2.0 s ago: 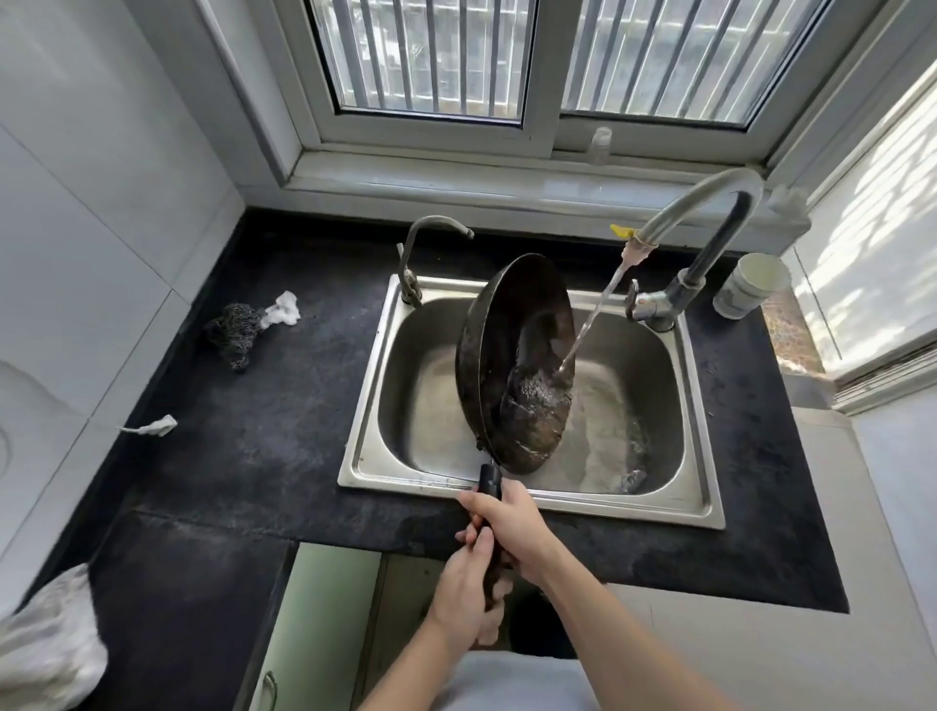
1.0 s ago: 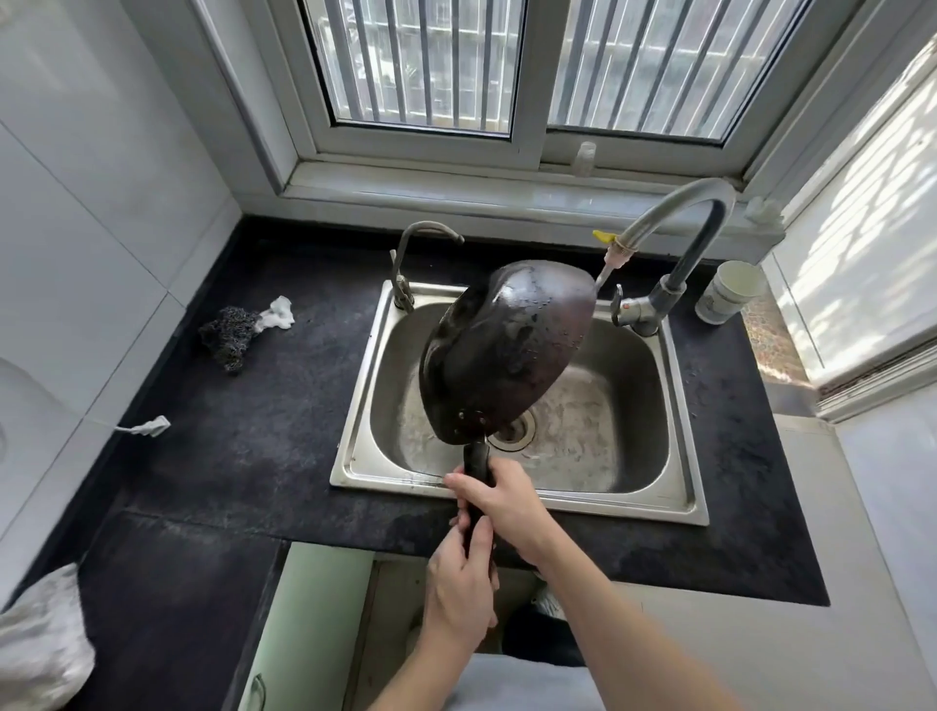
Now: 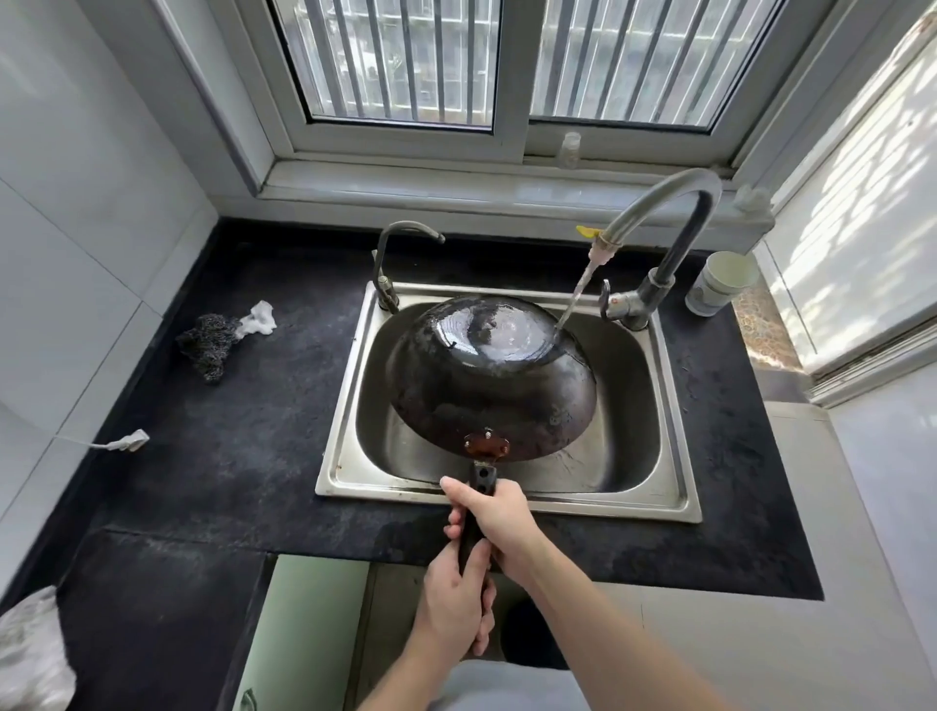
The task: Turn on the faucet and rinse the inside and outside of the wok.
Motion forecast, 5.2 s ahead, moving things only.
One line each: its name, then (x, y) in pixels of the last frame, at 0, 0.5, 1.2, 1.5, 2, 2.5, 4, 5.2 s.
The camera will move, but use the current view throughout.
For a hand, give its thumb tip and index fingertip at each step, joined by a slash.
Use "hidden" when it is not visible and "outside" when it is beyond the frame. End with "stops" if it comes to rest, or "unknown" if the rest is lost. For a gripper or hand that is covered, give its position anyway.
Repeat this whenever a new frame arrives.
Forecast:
dark wok with black handle: (490, 378) (507, 382) (539, 390) (543, 385) (486, 391) (547, 391) (565, 396) (509, 333)
left hand: (481, 544)/(491, 571) (496, 543)/(506, 569) (512, 555)/(520, 580) (510, 547)/(517, 568) (472, 565)/(477, 572) (503, 547)/(494, 512) (520, 543)/(511, 542) (506, 501)/(515, 505)
right hand: (444, 485)/(454, 505) (463, 476)/(483, 500) (479, 501)/(491, 512) (479, 492)/(491, 501) (435, 510)/(449, 519) (476, 490)/(484, 504) (494, 483)/(509, 508) (469, 456)/(485, 469)

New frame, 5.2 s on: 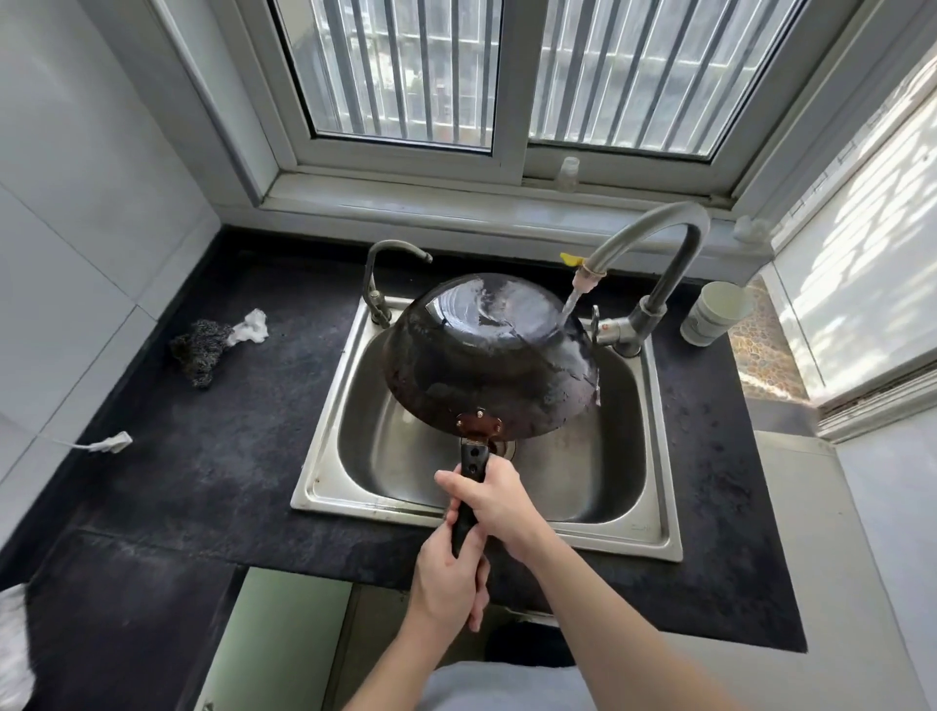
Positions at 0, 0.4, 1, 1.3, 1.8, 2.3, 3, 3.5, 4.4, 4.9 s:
dark wok with black handle: (489, 356) (499, 330) (505, 326) (500, 331) (464, 351) (468, 402) (513, 424) (549, 417) (466, 405) (466, 404)
left hand: (475, 528)/(485, 533) (499, 494)/(508, 498) (517, 486)/(520, 490) (503, 494)/(508, 503) (457, 525)/(464, 525) (422, 576)/(428, 574) (446, 584)/(445, 554) (458, 556)/(465, 555) (457, 568)/(463, 605) (470, 581)/(472, 597)
right hand: (441, 480)/(455, 494) (465, 451)/(482, 459) (475, 446)/(495, 453) (464, 450)/(481, 456) (420, 476)/(436, 489) (396, 515)/(407, 528) (429, 511)/(441, 540) (457, 515)/(459, 538) (417, 528)/(429, 539) (424, 531)/(434, 547)

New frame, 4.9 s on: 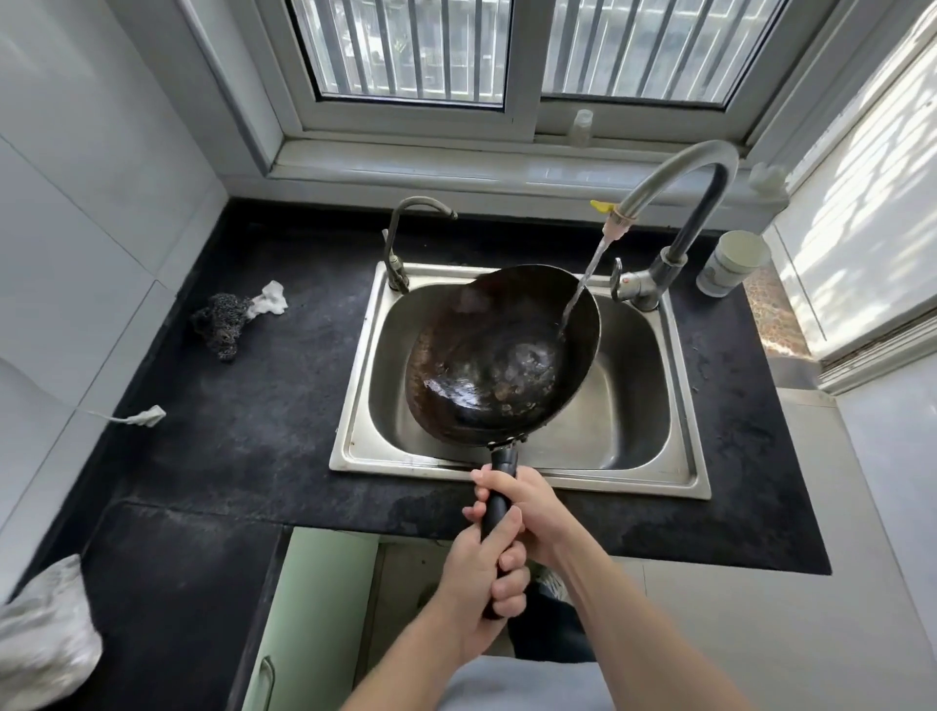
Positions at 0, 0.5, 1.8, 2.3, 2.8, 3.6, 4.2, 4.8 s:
dark wok with black handle: (504, 355) (503, 362) (498, 357) (495, 359) (493, 362) (484, 358) (462, 359) (491, 327)
left hand: (521, 519)/(524, 534) (505, 520)/(514, 553) (502, 523)/(501, 552) (502, 525)/(501, 552) (497, 522)/(502, 549) (486, 532)/(488, 569) (459, 542)/(458, 571) (490, 497)/(489, 528)
right hand: (470, 479)/(482, 492) (464, 490)/(474, 503) (634, 252)/(647, 277) (598, 399)/(603, 401) (462, 486)/(461, 498) (443, 477)/(455, 483) (420, 491)/(430, 495) (450, 455)/(462, 458)

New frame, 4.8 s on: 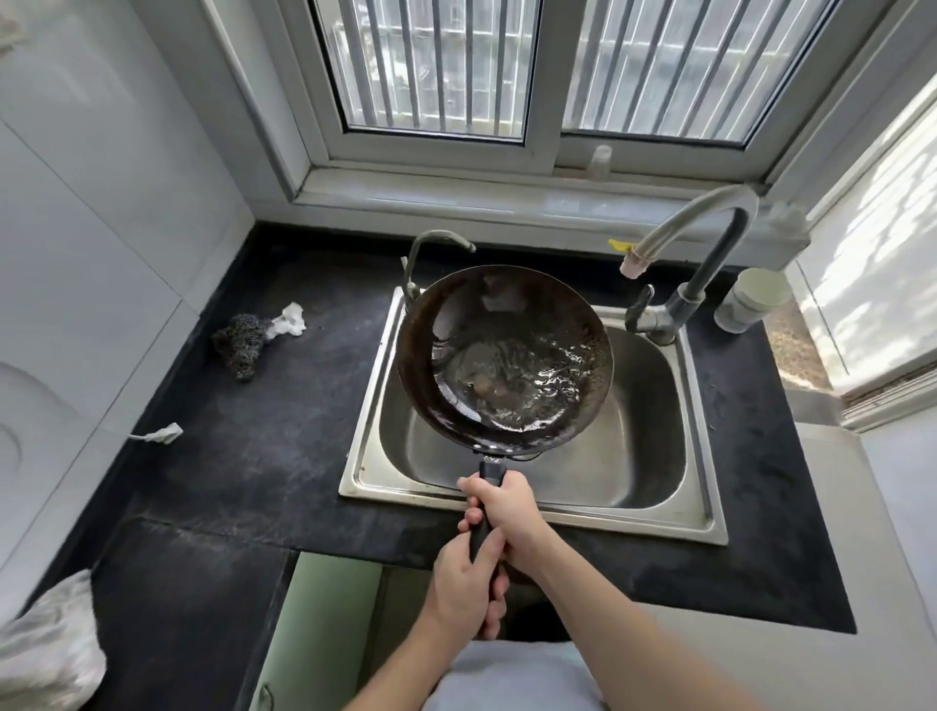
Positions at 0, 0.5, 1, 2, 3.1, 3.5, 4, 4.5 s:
dark wok with black handle: (505, 361) (511, 386) (499, 378) (522, 383) (560, 382) (555, 391) (564, 396) (591, 404)
left hand: (498, 535)/(497, 567) (501, 572)/(501, 605) (488, 567)/(488, 601) (519, 578)/(532, 614) (554, 581)/(571, 613) (562, 592)/(561, 608) (560, 601)/(556, 605) (565, 601)/(566, 617)
right hand: (460, 488)/(472, 492) (464, 517)/(474, 525) (451, 514)/(461, 520) (472, 539)/(501, 552) (498, 524)/(537, 552) (494, 539)/(529, 558) (498, 560)/(533, 575) (516, 547)/(553, 573)

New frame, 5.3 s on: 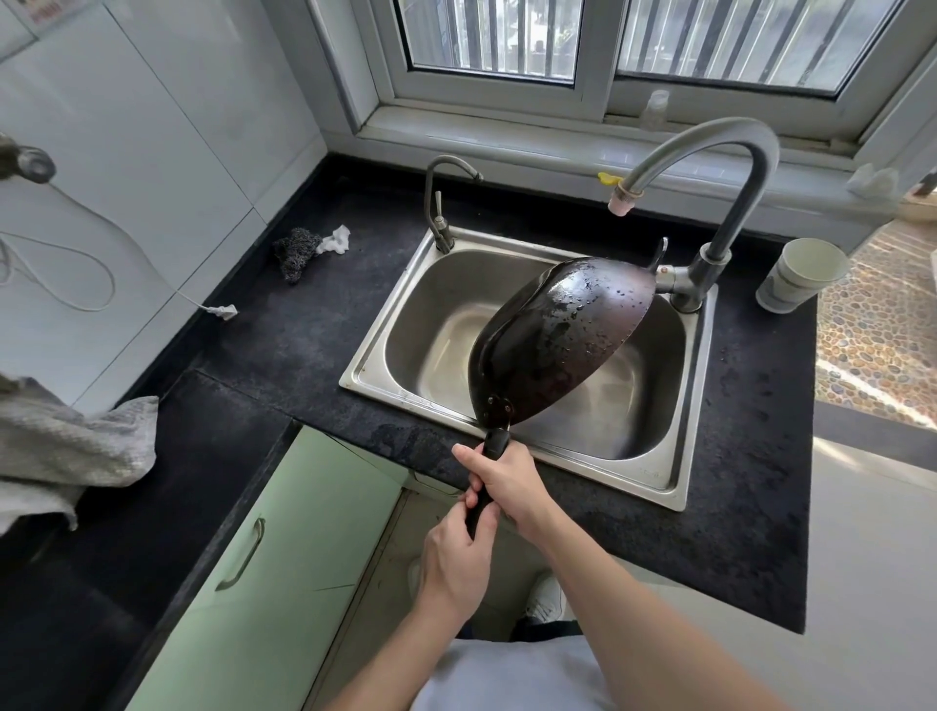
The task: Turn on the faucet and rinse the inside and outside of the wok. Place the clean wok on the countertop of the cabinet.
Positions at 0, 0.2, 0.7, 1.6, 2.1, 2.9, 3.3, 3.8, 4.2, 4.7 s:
dark wok with black handle: (559, 340) (560, 343) (556, 338) (464, 330) (468, 330) (460, 324) (432, 361) (214, 576) outside hidden
left hand: (487, 504)/(488, 514) (489, 504)/(490, 513) (496, 507)/(489, 514) (437, 512)/(427, 538) (411, 486)/(402, 516) (434, 486)/(434, 528) (466, 548)/(481, 597) outside outside outside
right hand: (456, 451)/(480, 473) (456, 452)/(481, 476) (453, 449)/(478, 478) (398, 450)/(417, 458) (392, 442)/(402, 450) (409, 450)/(423, 454) (420, 513)/(444, 520) outside outside outside

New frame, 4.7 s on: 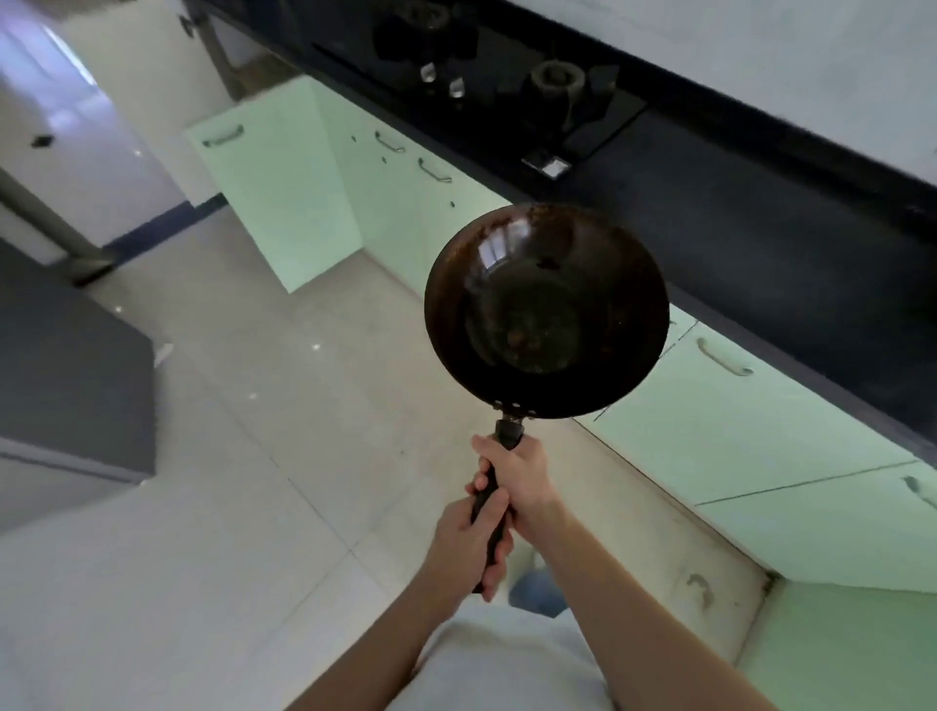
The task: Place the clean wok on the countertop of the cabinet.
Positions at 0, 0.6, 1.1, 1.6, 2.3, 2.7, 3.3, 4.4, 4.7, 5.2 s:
dark wok with black handle: (546, 311) (266, 194) (166, 129) (45, 61) (35, 14) outside outside outside outside outside
left hand: (504, 495)/(507, 534) (292, 335)/(308, 359) (212, 246)/(231, 263) (72, 166)/(93, 185) (36, 98)/(46, 115) (53, 22)/(61, 38) outside/(114, 8) outside outside outside
right hand: (473, 447)/(485, 462) (272, 328)/(275, 327) (192, 249)/(195, 243) (66, 175)/(66, 171) (42, 111)/(41, 107) (63, 40)/(62, 36) outside outside outside outside

